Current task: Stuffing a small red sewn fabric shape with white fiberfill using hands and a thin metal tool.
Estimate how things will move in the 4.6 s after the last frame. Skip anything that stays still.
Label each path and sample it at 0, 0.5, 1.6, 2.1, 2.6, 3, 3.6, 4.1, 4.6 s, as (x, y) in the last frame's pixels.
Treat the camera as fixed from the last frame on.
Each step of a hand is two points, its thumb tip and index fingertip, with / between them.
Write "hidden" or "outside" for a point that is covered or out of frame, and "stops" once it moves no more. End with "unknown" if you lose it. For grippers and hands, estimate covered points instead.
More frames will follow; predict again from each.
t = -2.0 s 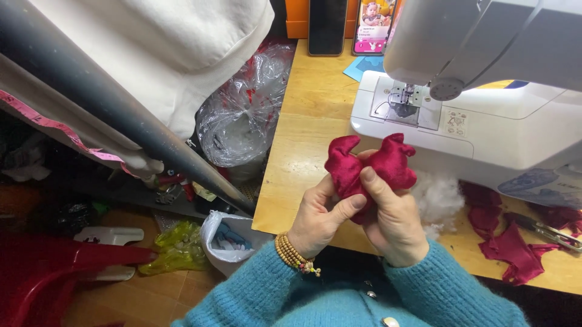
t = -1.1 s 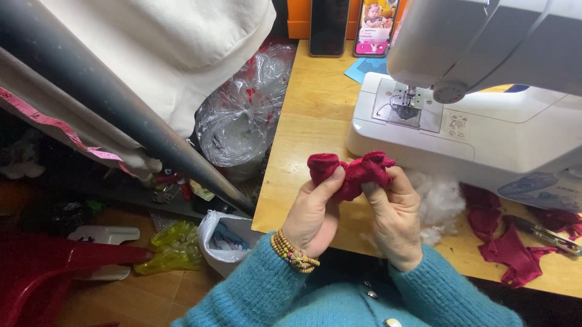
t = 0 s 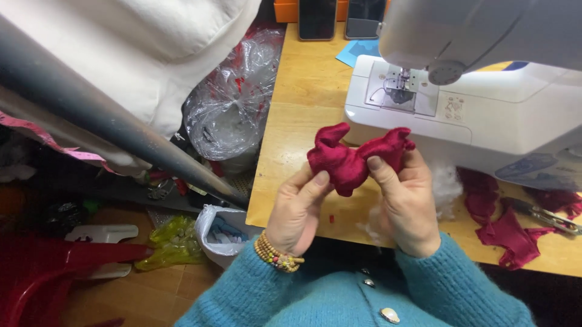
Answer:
red stuffed fabric shape: (356, 161) (337, 184) (327, 170) (325, 166) (322, 162) (331, 166) (337, 159) (327, 163) (327, 162)
thin metal tweezers: hidden hidden (450, 179) (523, 188) (541, 113) (388, 204) (370, 208) (354, 213) (375, 217)
small crumpled red fabric scrap: (479, 193) (479, 193) hidden (494, 200) (447, 194) stops
left hand: (328, 169)/(331, 147) (344, 181)/(343, 155) (319, 163)/(322, 151) (310, 154)/(323, 152) (308, 152)/(323, 149) (319, 154)/(329, 152) (337, 165)/(333, 147) (315, 156)/(342, 149) (307, 156)/(342, 153)
right hand: (373, 153)/(377, 147) (397, 184)/(396, 162) (461, 188)/(469, 186) (528, 186)/(518, 180) (573, 125)/(543, 96) (403, 224)/(395, 216) (374, 220)/(372, 212) (366, 227)/(364, 221) (389, 231)/(386, 224)

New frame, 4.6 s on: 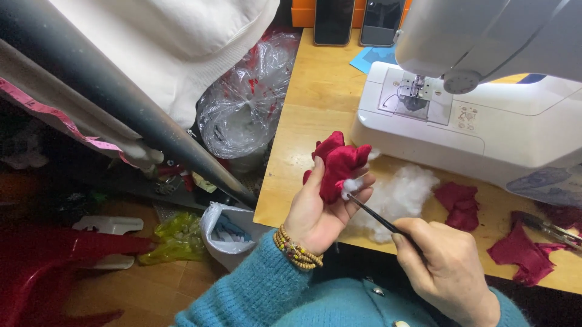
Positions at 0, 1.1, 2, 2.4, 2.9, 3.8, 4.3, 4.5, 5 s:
red stuffed fabric shape: (338, 164) (369, 178) (378, 196) (384, 197) (374, 193) (374, 186) (374, 180) (373, 183) (374, 189)
thin metal tweezers: (384, 222) (389, 213) hidden hidden (405, 219) (401, 214) (399, 211) hidden hidden
left hand: (319, 157)/(353, 156) (360, 184)/(362, 162) (362, 182)/(349, 164) (382, 197)/(364, 161) (362, 180)/(362, 170) (373, 188)/(367, 185) (361, 175)/(358, 166) (365, 180)/(359, 171) (368, 183)/(372, 168)
right hand: (398, 237)/(395, 229) (391, 220)/(391, 211) (397, 230)/(394, 208) (399, 224)/(400, 211) (408, 215)/(406, 225) (378, 215)/(387, 205) (396, 214)/(395, 212) (387, 218)/(389, 214) (387, 214)/(392, 216)

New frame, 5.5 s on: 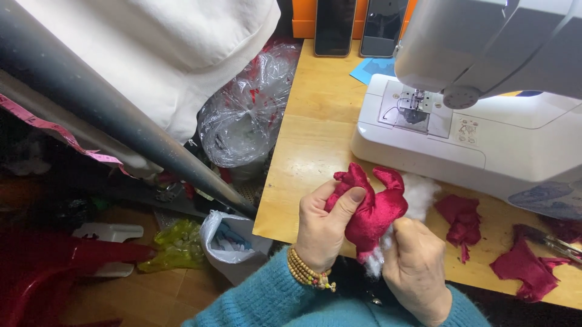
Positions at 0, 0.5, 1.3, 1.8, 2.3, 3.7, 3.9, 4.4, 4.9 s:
red stuffed fabric shape: (370, 206) (362, 199) (374, 205) (363, 199) (381, 195) (375, 208) (381, 209) (388, 206) (391, 216)
thin metal tweezers: hidden hidden hidden (397, 224) (410, 228) hidden hidden hidden hidden
left hand: (361, 191)/(365, 193) (350, 185)/(349, 178) (376, 198)/(374, 185) (343, 179)/(347, 174) (367, 185)/(360, 176) (379, 198)/(382, 189) (387, 203)/(386, 199) (371, 182)/(369, 200) (393, 203)/(399, 205)
right hand: (390, 230)/(391, 239) (389, 233)/(381, 225) (381, 233)/(387, 221) (397, 226)/(391, 221) (402, 231)/(405, 227) (405, 236)/(398, 235) (393, 241)/(394, 232) (411, 230)/(406, 233) (402, 236)/(401, 245)

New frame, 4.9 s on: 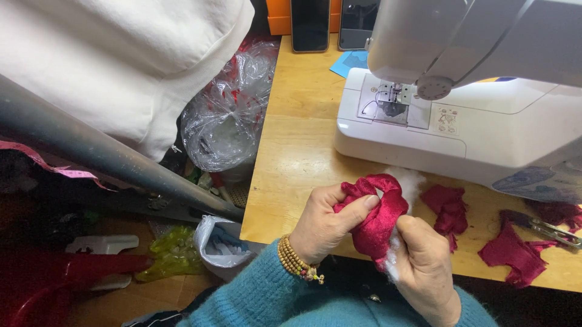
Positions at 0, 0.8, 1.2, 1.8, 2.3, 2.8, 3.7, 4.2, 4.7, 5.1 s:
red stuffed fabric shape: (374, 213) (380, 203) (377, 204) (378, 210) (376, 206) (373, 208) (363, 188) (378, 189) (336, 168) (338, 176)
thin metal tweezers: hidden hidden hidden hidden hidden hidden (391, 224) (398, 216) (405, 208) (420, 203)
left hand: (374, 200)/(381, 202) (374, 203)/(366, 183) (358, 191)/(368, 183) (365, 201)/(372, 203) (361, 196)/(368, 197) (371, 197)/(363, 193) (355, 184)/(346, 165) (379, 201)/(372, 179) (328, 170)/(330, 154) (323, 168)/(332, 156)
right hand: (387, 233)/(387, 241) (412, 227)/(407, 221) (401, 233)/(396, 222) (395, 237)/(389, 233) (402, 237)/(396, 241) (390, 241)/(390, 249) (399, 221)/(404, 242) (411, 225)/(402, 219) (417, 219)/(416, 211) (428, 209)/(431, 190)

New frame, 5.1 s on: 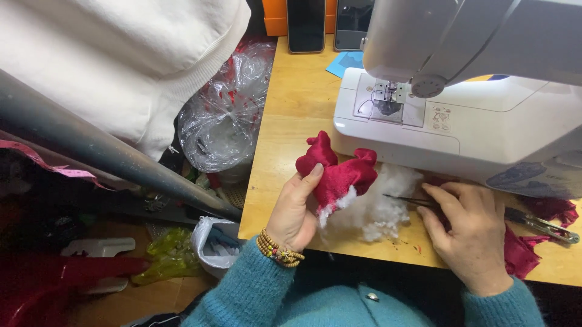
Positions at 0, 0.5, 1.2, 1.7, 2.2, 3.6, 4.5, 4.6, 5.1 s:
red stuffed fabric shape: (336, 174) (353, 187) (369, 184) (370, 190) (374, 195) (387, 191) (371, 213) (369, 209) (368, 204)
left hand: (320, 167)/(329, 155) (349, 180)/(351, 163) (359, 201)/(364, 172) (368, 209)/(369, 169) (356, 208)/(371, 173) (375, 241)/(368, 194) (383, 241)/(384, 215) (379, 230)/(379, 207) (383, 233)/(384, 223)
right hand: (424, 206)/(427, 188) (375, 217)/(364, 186) (379, 212)/(372, 176) (382, 208)/(373, 180) (404, 195)/(385, 184) (372, 222)/(365, 215) (366, 184)/(347, 185) (372, 177)/(353, 182) (380, 179)/(371, 208)

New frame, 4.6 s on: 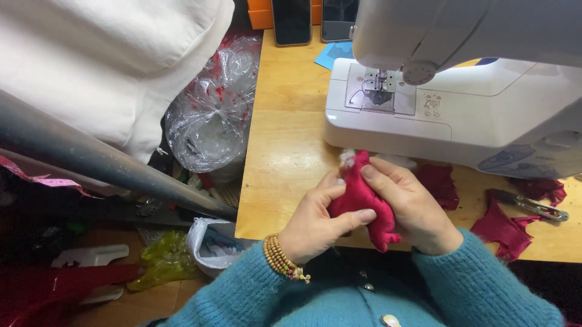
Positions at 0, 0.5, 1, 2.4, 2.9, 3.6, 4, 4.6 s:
red stuffed fabric shape: (364, 198) (363, 193) (358, 191) (363, 200) (368, 214) (363, 185) (365, 188) (355, 191)
left hand: (375, 219)/(374, 196) (379, 222)/(379, 212) (372, 206)/(365, 203) (382, 220)/(385, 217) (385, 252)/(385, 238) (386, 209)/(380, 201) (387, 226)/(381, 215) (367, 191)/(366, 199)
right hand: (366, 166)/(347, 173) (373, 168)/(366, 197) (366, 184)/(355, 203) (387, 168)/(376, 200) (359, 184)/(369, 209) (370, 152)/(378, 182) (365, 171)/(363, 194) (364, 171)/(372, 199)

